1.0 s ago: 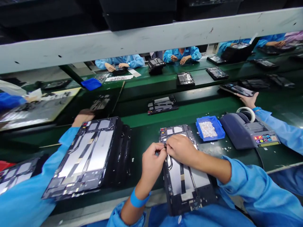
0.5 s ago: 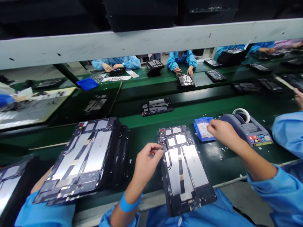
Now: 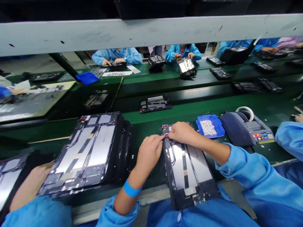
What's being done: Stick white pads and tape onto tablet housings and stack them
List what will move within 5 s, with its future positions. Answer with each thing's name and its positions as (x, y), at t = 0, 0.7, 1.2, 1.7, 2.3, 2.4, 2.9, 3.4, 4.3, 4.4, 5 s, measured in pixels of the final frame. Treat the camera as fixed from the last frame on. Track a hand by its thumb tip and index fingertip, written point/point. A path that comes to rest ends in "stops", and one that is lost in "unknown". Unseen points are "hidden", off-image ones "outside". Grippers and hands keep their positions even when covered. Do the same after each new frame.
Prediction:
small strip of tape: hidden hidden hidden (257, 145) (254, 146) (254, 147) (255, 155) (173, 139) hidden hidden hidden
left hand: (161, 142)/(165, 137) (162, 142)/(168, 138) (163, 132)/(164, 131) (170, 130)/(164, 130) (170, 138)/(166, 133) (169, 138)/(166, 133) (160, 139)/(160, 134) (172, 140)/(171, 140) (166, 136)/(167, 139) (168, 135)/(168, 139) (170, 133)/(169, 136)
right hand: (171, 134)/(174, 138) (172, 136)/(173, 138) (192, 135)/(185, 133) (265, 145)/(264, 148) (255, 147)/(257, 147) (256, 147)/(258, 147) (253, 155)/(253, 157) (173, 140)/(174, 145) (179, 137)/(173, 134) stops

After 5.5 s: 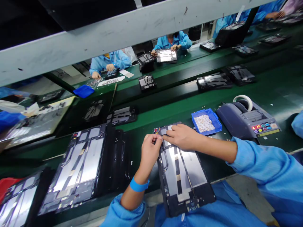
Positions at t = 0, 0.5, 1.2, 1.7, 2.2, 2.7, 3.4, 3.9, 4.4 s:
black and silver tablet housing: (181, 167) (181, 167) (181, 167) (109, 156) (75, 166) stops
left hand: (160, 137)/(161, 139) (160, 139)/(156, 134) (158, 158)/(154, 145) (141, 170)/(144, 157) (145, 146)/(150, 138) (153, 133)/(160, 129) (155, 134)/(156, 131) (156, 135)/(158, 135) (155, 136)/(155, 136)
right hand: (171, 139)/(167, 138) (171, 139)/(164, 137) (190, 150)/(188, 142) (121, 140)/(121, 131) (153, 122)/(150, 117) (171, 127)/(166, 126) (159, 132)/(158, 132) (159, 134)/(160, 134) (200, 117)/(201, 119)

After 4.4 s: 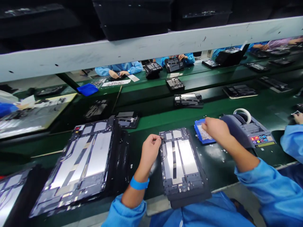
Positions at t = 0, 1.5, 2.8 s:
right hand: (203, 125)/(204, 127) (167, 137)/(167, 139) (165, 132)/(167, 137)

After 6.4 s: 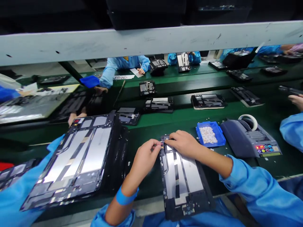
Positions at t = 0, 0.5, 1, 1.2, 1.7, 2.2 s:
left hand: (159, 145)/(160, 147) (161, 148)/(163, 151) (163, 141)/(165, 144) stops

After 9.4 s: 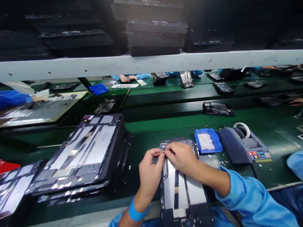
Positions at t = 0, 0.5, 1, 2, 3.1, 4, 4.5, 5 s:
left hand: (161, 153)/(160, 151) (164, 153)/(163, 150) (163, 151)/(163, 151) (161, 149)/(160, 150) (157, 152)/(158, 147) (159, 152)/(165, 146) (158, 144)/(162, 141) (165, 146)/(164, 145)
right hand: (167, 151)/(166, 152) (175, 149)/(174, 152) (171, 150)/(171, 152) (187, 147)/(186, 149) (199, 140)/(197, 143) (166, 145)/(170, 147) (172, 150)/(164, 147) (173, 152)/(165, 151)

